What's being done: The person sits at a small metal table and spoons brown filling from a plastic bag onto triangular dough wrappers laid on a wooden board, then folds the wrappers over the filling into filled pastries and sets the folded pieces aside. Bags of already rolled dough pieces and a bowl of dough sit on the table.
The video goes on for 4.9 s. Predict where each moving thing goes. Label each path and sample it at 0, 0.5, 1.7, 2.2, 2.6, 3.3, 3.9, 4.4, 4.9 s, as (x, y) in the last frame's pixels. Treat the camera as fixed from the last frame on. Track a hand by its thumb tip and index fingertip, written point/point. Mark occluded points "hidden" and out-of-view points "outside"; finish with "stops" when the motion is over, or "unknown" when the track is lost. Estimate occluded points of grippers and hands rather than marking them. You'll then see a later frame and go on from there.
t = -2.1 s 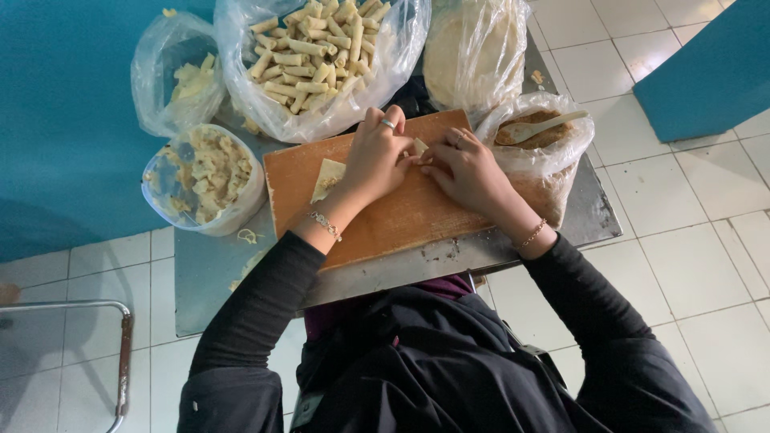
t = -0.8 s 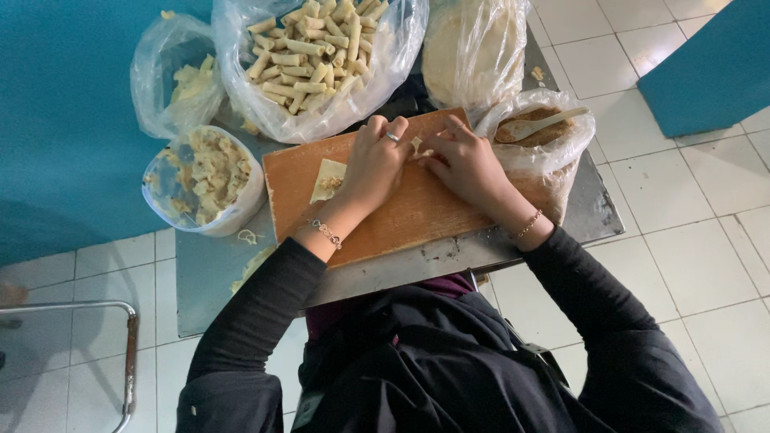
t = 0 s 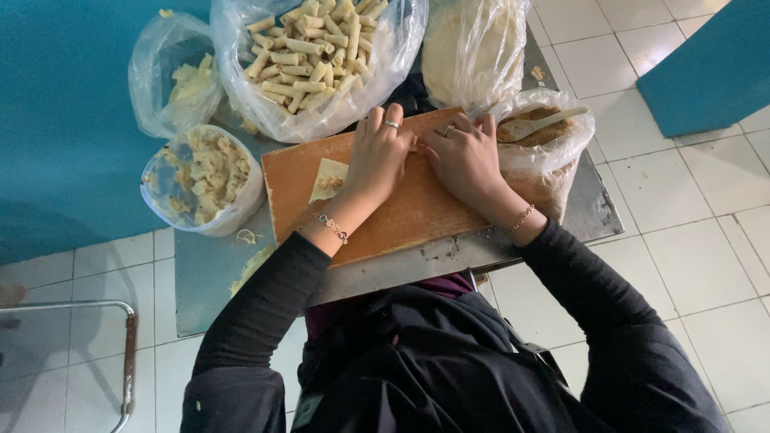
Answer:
filled dough wrapper: (416, 143) (417, 134) (362, 125) hidden hidden hidden hidden hidden hidden
left hand: (404, 143)/(407, 141) (401, 136)/(407, 118) (314, 208)/(309, 196) (333, 195)/(317, 195) (328, 190)/(321, 190) (323, 195)/(315, 196) (326, 177)/(323, 177) (327, 175)/(328, 165) (340, 185)/(342, 164)
right hand: (425, 148)/(429, 144) (435, 146)/(423, 134) (366, 133)/(359, 118) (366, 126)/(365, 120) (368, 169)/(377, 163) (366, 171)/(364, 151) (360, 174)/(354, 150) (358, 172)/(353, 145) (356, 174)/(343, 137)

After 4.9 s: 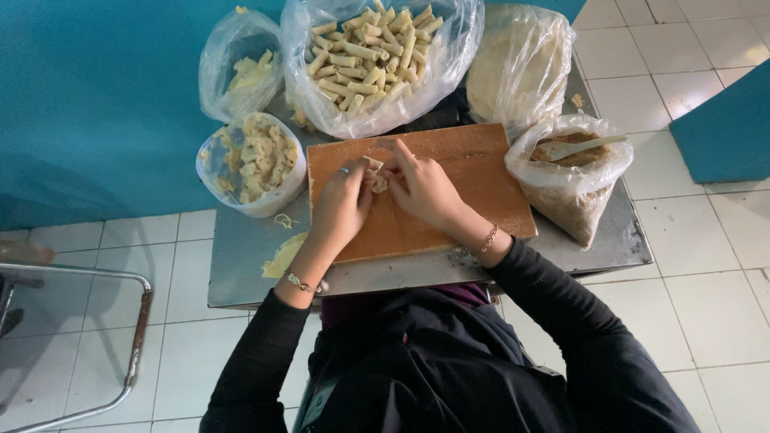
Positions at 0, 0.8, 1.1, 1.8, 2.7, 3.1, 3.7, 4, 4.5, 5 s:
filled dough wrapper: (377, 176) (376, 174) (375, 170) (371, 166) (368, 166) (367, 165) (367, 162) (365, 161) (364, 158) (360, 151)
left hand: (371, 186)/(375, 167) (377, 192)/(376, 175) (375, 184)/(373, 182) (372, 175)/(365, 175) (368, 179)/(363, 174) (366, 176)/(360, 175) (370, 175)/(357, 172) (367, 170)/(361, 163) (356, 169)/(354, 151) (287, 234)/(276, 225)
right hand: (388, 177)/(381, 141) (383, 177)/(377, 141) (390, 187)/(379, 150) (380, 175)/(382, 167) (378, 180)/(378, 172) (380, 177)/(376, 172) (379, 173)/(377, 165) (383, 169)/(370, 157) (386, 171)/(371, 152) (373, 155)/(368, 146)

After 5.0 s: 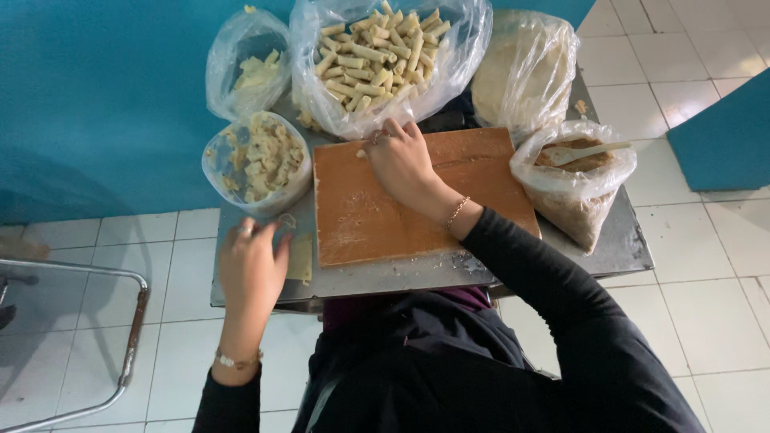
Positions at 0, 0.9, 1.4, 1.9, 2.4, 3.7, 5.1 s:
triangular dough wrapper: (298, 257) (283, 242) (382, 211) (400, 217) (397, 223) (417, 216) (408, 214)
triangular dough wrapper: hidden (287, 240) (386, 210) (404, 219) (400, 225) (475, 198) (474, 203)
left hand: (288, 234)/(278, 225) (287, 242)/(280, 239) (374, 219)/(377, 214) (403, 245)/(403, 234) (404, 245)/(404, 240) (398, 217)/(394, 216) (263, 212)/(270, 210)
right hand: (376, 157)/(372, 148) (412, 162)/(406, 139) (388, 241)/(401, 211) (411, 232)/(415, 220) (416, 233)/(414, 228) (470, 209)/(475, 208) (411, 237)/(403, 230)

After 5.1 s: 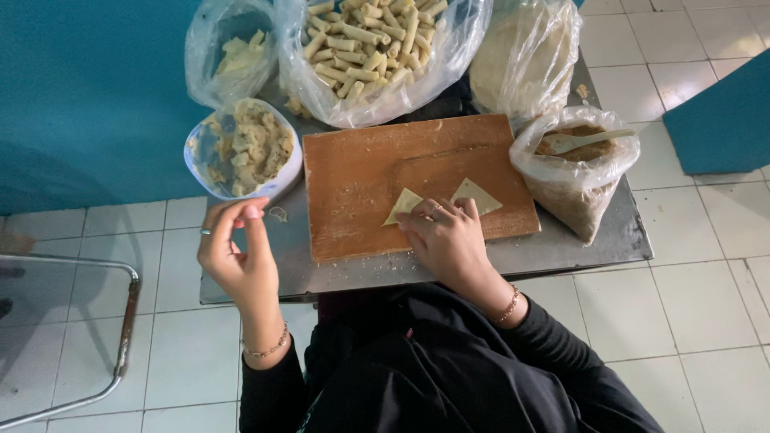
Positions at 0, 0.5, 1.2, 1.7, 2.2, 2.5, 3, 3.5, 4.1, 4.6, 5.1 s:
left hand: (252, 205)/(260, 203) (185, 214)/(199, 211) (183, 216)/(195, 212) (238, 215)/(247, 210) (406, 256)/(408, 232) (407, 250)/(406, 230) (409, 251)/(410, 228) (408, 253)/(409, 229) (404, 254)/(408, 234) (404, 252)/(406, 236) (475, 247)/(470, 218)
right hand: (407, 228)/(399, 221) (300, 184)/(292, 169) (205, 177)/(226, 148) (261, 109)/(254, 89) (453, 201)/(442, 189) (445, 227)/(432, 207) (436, 230)/(417, 202) (423, 271)/(409, 226) (424, 276)/(405, 223) (439, 255)/(435, 203) (482, 236)/(478, 197)

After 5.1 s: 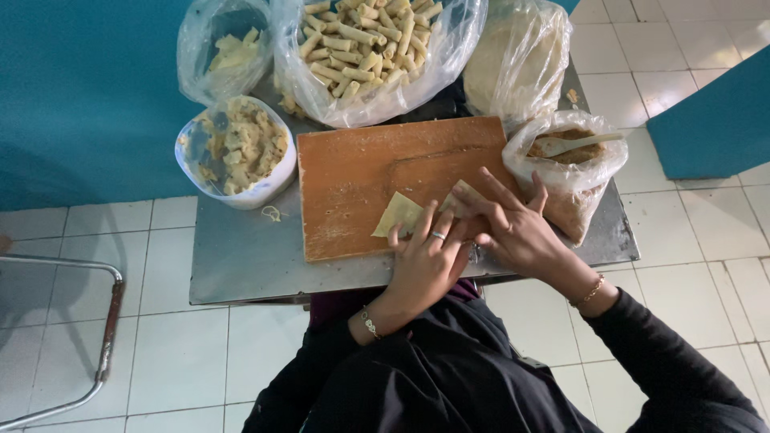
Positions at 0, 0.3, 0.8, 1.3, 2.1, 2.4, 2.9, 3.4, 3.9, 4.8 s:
left hand: (467, 248)/(463, 219) (464, 245)/(461, 214) (462, 246)/(460, 218) (459, 247)/(458, 220) (397, 256)/(396, 234) (397, 255)/(397, 234) (398, 254)/(397, 235) (402, 266)/(400, 254) stops
right hand: (475, 237)/(470, 198) (491, 217)/(492, 187) (470, 245)/(457, 204) (474, 233)/(464, 192) (426, 244)/(405, 211) (447, 251)/(417, 224) (429, 243)/(405, 212) (292, 207)/(274, 172) (328, 178)/(306, 144) (338, 181)/(313, 167)

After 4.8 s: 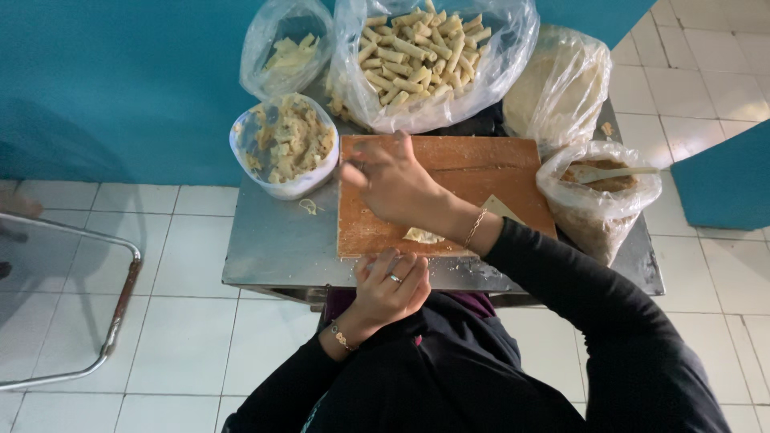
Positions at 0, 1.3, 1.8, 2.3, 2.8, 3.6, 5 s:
white plastic spoon: (611, 173) (611, 173) (601, 171) (631, 170) (514, 191) (470, 206) (533, 210)
left hand: (424, 271)/(423, 258) (410, 274)/(410, 262) (407, 274)/(406, 262) (405, 272)/(406, 261) (395, 252)/(399, 236) (407, 250)/(416, 225) (468, 255)/(490, 227)
right hand: (367, 185)/(346, 169) (606, 159)/(623, 143) (608, 161)/(615, 164) (662, 163)/(655, 177) (526, 180)/(528, 189) (473, 206)/(482, 200) (536, 230)/(550, 223)

